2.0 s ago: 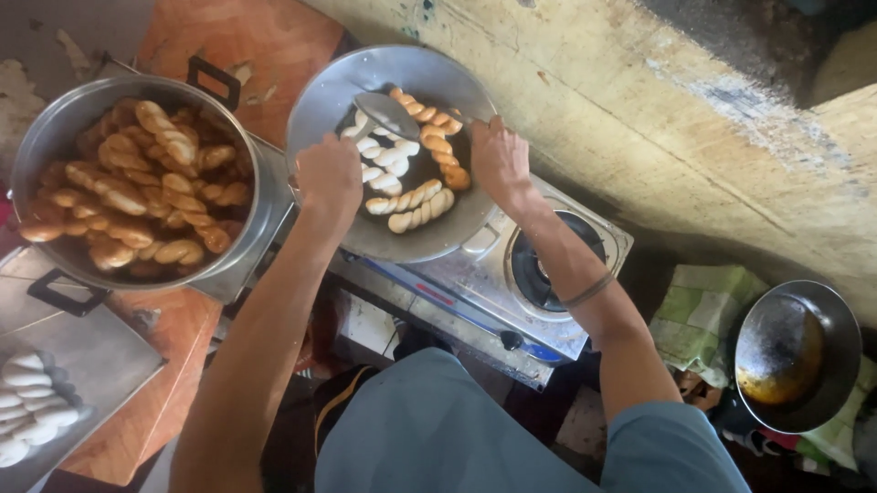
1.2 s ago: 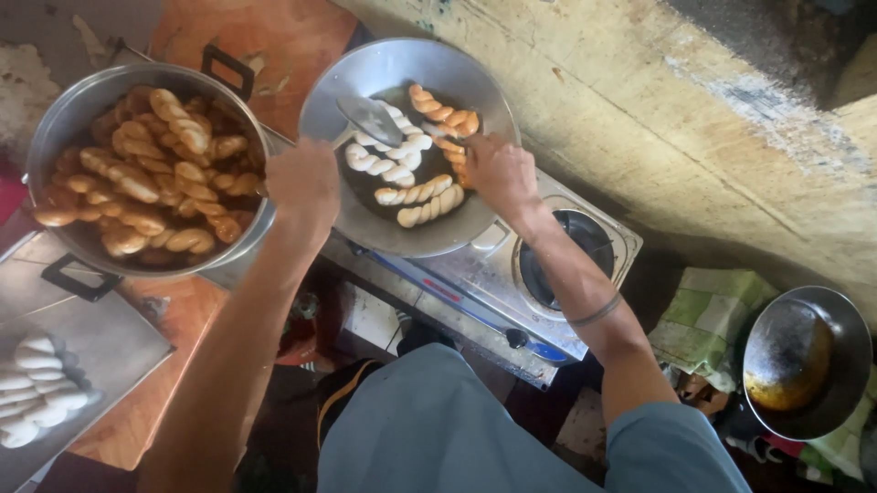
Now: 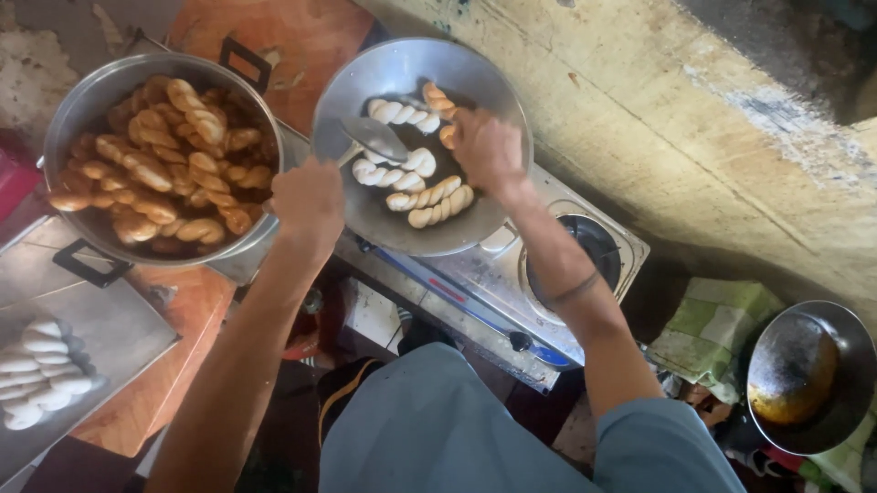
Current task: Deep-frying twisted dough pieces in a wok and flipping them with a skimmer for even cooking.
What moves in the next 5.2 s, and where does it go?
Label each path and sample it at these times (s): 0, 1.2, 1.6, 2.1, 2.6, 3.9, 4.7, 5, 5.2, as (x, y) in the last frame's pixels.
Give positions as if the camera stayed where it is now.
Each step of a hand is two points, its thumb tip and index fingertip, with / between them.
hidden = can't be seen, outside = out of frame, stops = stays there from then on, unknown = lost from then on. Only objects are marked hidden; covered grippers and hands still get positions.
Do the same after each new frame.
metal mesh skimmer: (371, 140) (363, 127) (359, 148) (375, 164) (365, 151) (368, 181) (364, 175) (361, 175) (363, 185)
yellow-handled knife: (447, 123) (434, 134) (435, 126) (447, 147) (446, 152) (449, 159) (443, 168) (433, 170) (432, 167)
twisted dough piece: (388, 177) (388, 177) (388, 177) (388, 177) (388, 177) (388, 177) (408, 173) (400, 165) (394, 164)
twisted dough piece: (403, 115) (414, 129) (400, 120) (412, 119) stops
left hand: (329, 189)/(327, 201) (317, 181)/(319, 186) (309, 200)/(313, 209) (332, 218)/(333, 227) (327, 208)/(324, 206) (319, 250)/(318, 249) (320, 228)/(320, 230) (313, 234)/(316, 231) (312, 242)/(316, 241)
right hand: (454, 131)/(458, 131) (462, 136)/(459, 142) (470, 133)/(464, 135) (468, 140)/(476, 139) (470, 154)/(469, 158) (477, 165)/(473, 164) (470, 173)/(467, 172) stops

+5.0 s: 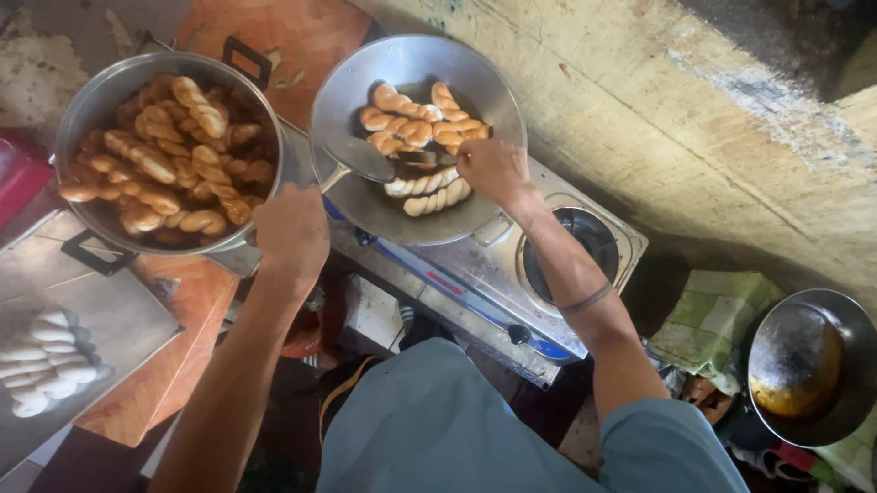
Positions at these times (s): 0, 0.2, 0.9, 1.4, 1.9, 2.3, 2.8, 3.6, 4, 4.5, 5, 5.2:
metal mesh skimmer: (356, 160) (359, 170) (385, 191) (370, 189) (369, 170) (379, 192) (380, 180) (367, 182) (367, 186) (370, 197) (365, 189) (381, 190)
yellow-handled knife: (429, 159) (428, 155) (480, 168) (447, 179) (454, 174) (450, 171) (448, 171) (438, 193) (462, 192) (460, 188) stops
left hand: (310, 218)/(313, 215) (309, 225)/(313, 225) (326, 239)/(335, 243) (329, 240)/(326, 237) (319, 241)/(323, 217) (332, 245)/(337, 249) (340, 245)/(342, 217) (322, 247)/(326, 229) (323, 254)/(325, 231) (325, 274)/(329, 245) (325, 266)/(326, 233) (330, 269)/(336, 240)
right hand: (461, 160)/(456, 161) (460, 158)/(457, 159) (503, 166)/(500, 166) (475, 178)/(473, 178) (482, 178)/(480, 176) (483, 171)/(479, 171) (475, 177)/(470, 178) (466, 209)/(468, 209) (495, 205)/(498, 203) (491, 202)/(487, 199) (485, 198)/(485, 202) (489, 194)/(487, 200)

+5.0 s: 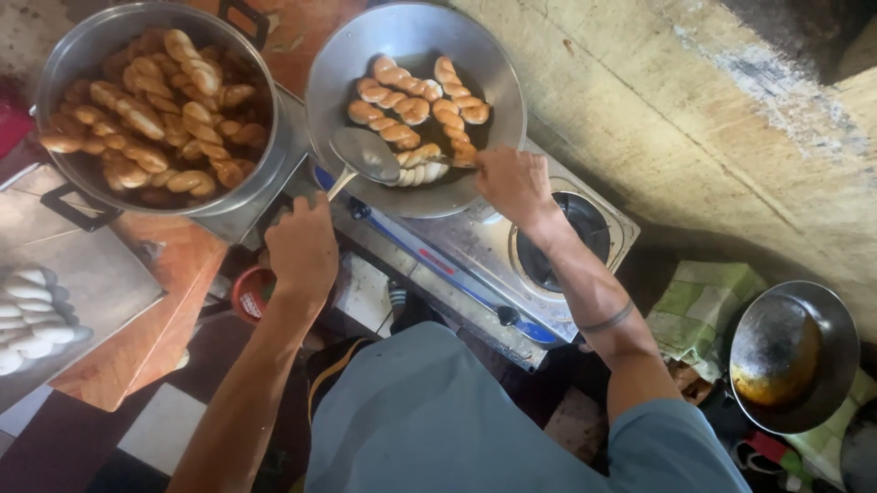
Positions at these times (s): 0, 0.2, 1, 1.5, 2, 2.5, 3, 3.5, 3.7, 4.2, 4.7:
metal mesh skimmer: (362, 156) (378, 158) (395, 172) (392, 159) (366, 161) (369, 155) (365, 161) (361, 163) (364, 166) (363, 166) (369, 153)
yellow-handled knife: (454, 163) (453, 158) (454, 139) (443, 131) (439, 151) (477, 157) (459, 154) (457, 153) stops
twisted dough piece: (417, 155) (425, 151) (408, 147) (408, 136) (406, 140) (416, 145) stops
left hand: (317, 231)/(320, 199) (322, 234)/(331, 207) (357, 240)/(355, 216) (357, 236)/(356, 195) (318, 249)/(322, 212) (329, 241)/(332, 202) (332, 252)/(329, 211) (329, 250)/(328, 213) (331, 255)/(329, 215) (333, 254)/(329, 216) (333, 247)/(332, 212)
right hand: (483, 174)/(482, 178) (487, 169)/(485, 176) (477, 139)/(474, 138) (460, 130)/(460, 130) (460, 165)/(459, 166) (503, 169)/(501, 168) (484, 166)/(482, 161) (472, 158)/(472, 157) (475, 157)/(473, 154) (484, 163)/(480, 162) (482, 160)/(479, 154)

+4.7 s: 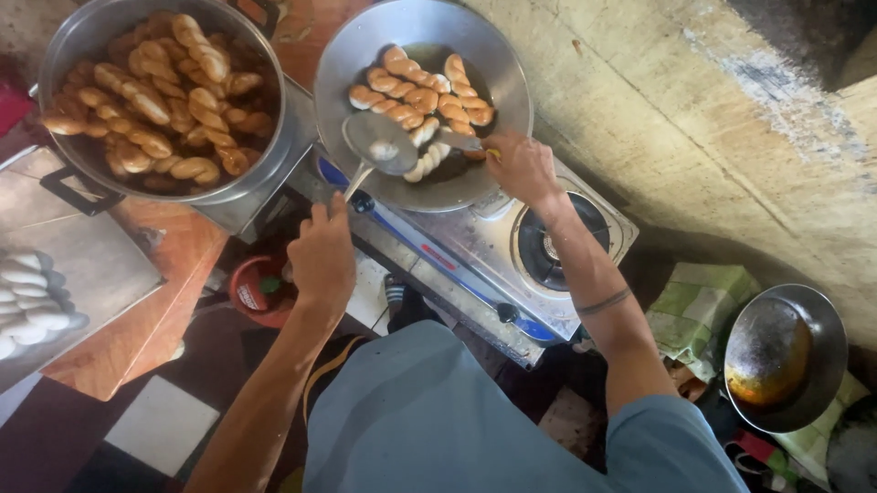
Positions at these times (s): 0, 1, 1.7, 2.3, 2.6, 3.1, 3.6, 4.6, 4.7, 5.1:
metal mesh skimmer: (377, 145) (393, 136) (379, 129) (385, 128) (395, 177) (414, 183) (404, 186) (390, 161) stops
yellow-handled knife: (463, 142) (466, 140) (447, 132) (453, 142) (482, 160) (477, 145) (465, 142) (459, 146) (454, 149) (477, 127)
left hand: (337, 238)/(338, 203) (341, 213)/(349, 187) (327, 207)/(336, 180) (327, 213)/(338, 180) (335, 262)/(343, 228) (359, 249)/(369, 220) (349, 258)/(356, 226) (337, 228)/(345, 200) (340, 225)/(350, 197) (335, 234)/(342, 195)
right hand: (487, 156)/(484, 151) (493, 157)/(493, 154) (464, 147)/(460, 144) (477, 153)/(478, 153) (511, 169)/(515, 172) (497, 149)/(499, 156) (496, 146)/(491, 148) (487, 142)/(482, 145) (488, 143)/(485, 149) (507, 133)/(511, 142)

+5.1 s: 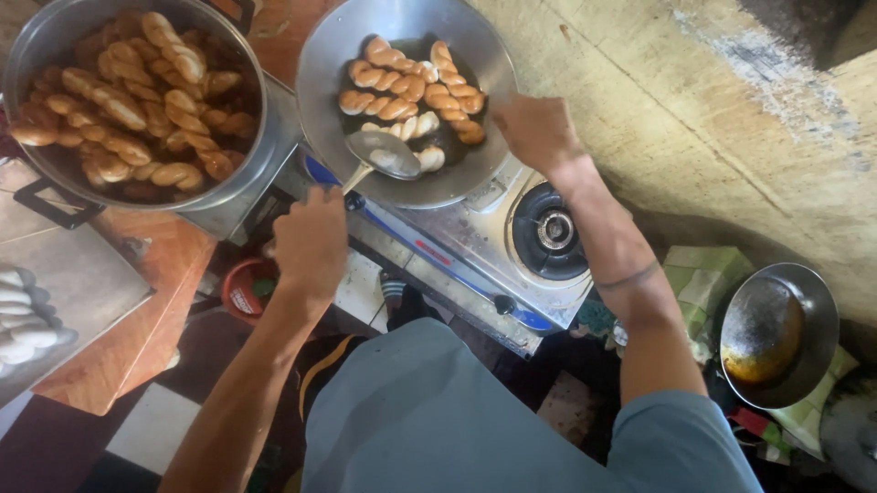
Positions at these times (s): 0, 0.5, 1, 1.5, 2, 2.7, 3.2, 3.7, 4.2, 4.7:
metal mesh skimmer: (380, 156) (388, 183) (368, 163) (378, 159) (343, 146) (269, 221) (307, 195) (301, 218) (341, 173) (364, 127)
yellow-handled knife: (470, 120) (443, 147) (443, 154) (462, 160) (489, 154) (437, 159) (451, 159) (438, 141) (448, 134) (449, 155)
twisted dough piece: (403, 129) (403, 129) (403, 129) (403, 129) (403, 129) (403, 129) (403, 129) (387, 129) (389, 143) (389, 143)
left hand: (330, 236)/(335, 196) (342, 249)/(346, 223) (314, 245)/(318, 211) (325, 229)/(332, 195) (289, 248)/(289, 228) (290, 339)/(281, 316) (301, 308)/(297, 290) (298, 324)/(293, 307) (297, 275)/(303, 250) (324, 187)/(327, 188)
right hand: (501, 126)/(505, 134) (472, 141)/(471, 138) (479, 149)/(476, 147) (485, 159)/(485, 162) (515, 169)/(509, 157) (471, 223)/(472, 201) (477, 182)/(471, 172) (474, 171)/(467, 156) (472, 156)/(469, 146) (479, 177)/(477, 170)

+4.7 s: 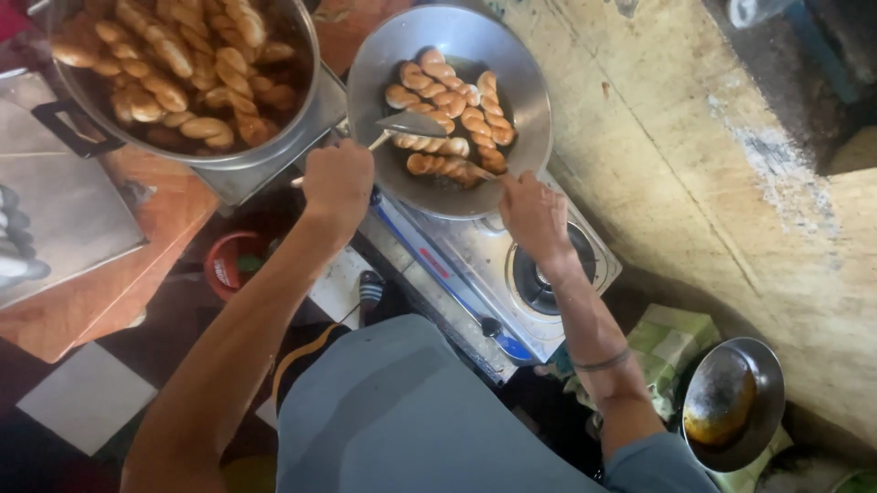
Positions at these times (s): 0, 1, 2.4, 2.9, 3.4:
metal mesh skimmer: (407, 126) (436, 119) (277, 79) outside (1, 175)
yellow-handled knife: (480, 171) (479, 162) (373, 122) (133, 169) (125, 195)
left hand: (355, 174)/(356, 176) (383, 159)/(384, 167) (249, 201)/(259, 191) (11, 309)/(27, 291) (28, 299)/(46, 282)
right hand: (505, 198)/(502, 191) (508, 193)/(501, 181) (403, 193)/(408, 190) (162, 238)/(183, 226) (128, 237)/(153, 226)

